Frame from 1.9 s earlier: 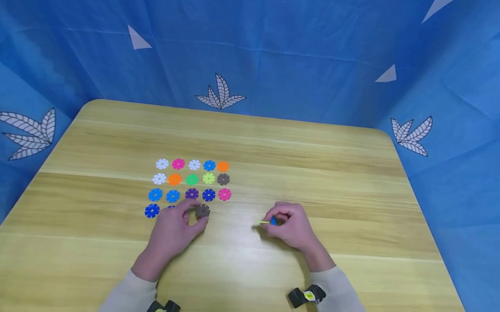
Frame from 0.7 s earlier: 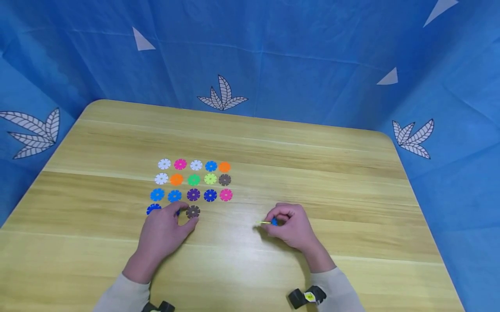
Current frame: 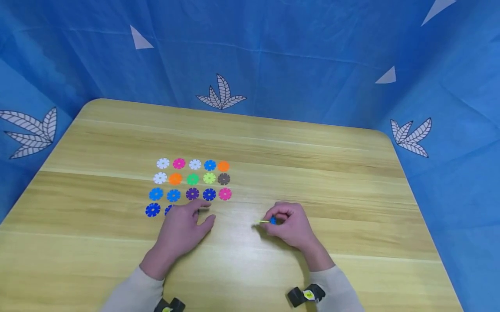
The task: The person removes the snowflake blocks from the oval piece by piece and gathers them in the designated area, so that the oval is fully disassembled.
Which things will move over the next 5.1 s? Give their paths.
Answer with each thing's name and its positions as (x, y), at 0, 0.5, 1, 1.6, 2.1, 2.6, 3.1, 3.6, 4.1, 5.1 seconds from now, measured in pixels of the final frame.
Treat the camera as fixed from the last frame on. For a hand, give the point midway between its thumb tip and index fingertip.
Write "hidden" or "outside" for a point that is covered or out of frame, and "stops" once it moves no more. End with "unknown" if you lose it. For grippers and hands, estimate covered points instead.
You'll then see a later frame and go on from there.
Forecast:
yellow-green snowflake block: (264, 222) (263, 222) (262, 222) (253, 214) (253, 217) (251, 220) stops
light blue snowflake block: (273, 221) (272, 221) (272, 222) (262, 214) (262, 219) (260, 221) stops
left hand: (216, 212) (249, 218) (258, 223) (250, 217) (254, 220) (253, 224) (251, 227) (250, 227) (249, 227) (253, 225)

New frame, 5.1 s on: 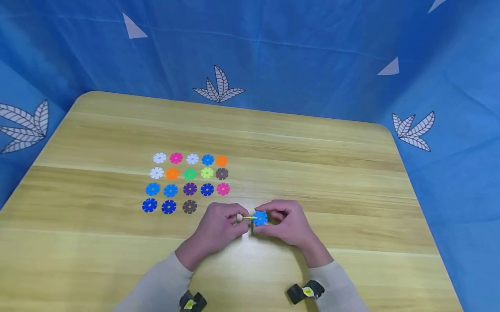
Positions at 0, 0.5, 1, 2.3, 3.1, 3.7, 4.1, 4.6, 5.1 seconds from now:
yellow-green snowflake block: (250, 218) (250, 219) hidden (209, 207) stops
light blue snowflake block: (260, 218) (261, 220) (262, 225) (244, 223) (244, 223) (244, 223) (244, 223) (244, 222) (239, 215)
right hand: (258, 220) (259, 221) (269, 221) (263, 219) (264, 218) (265, 212) (268, 209) stops

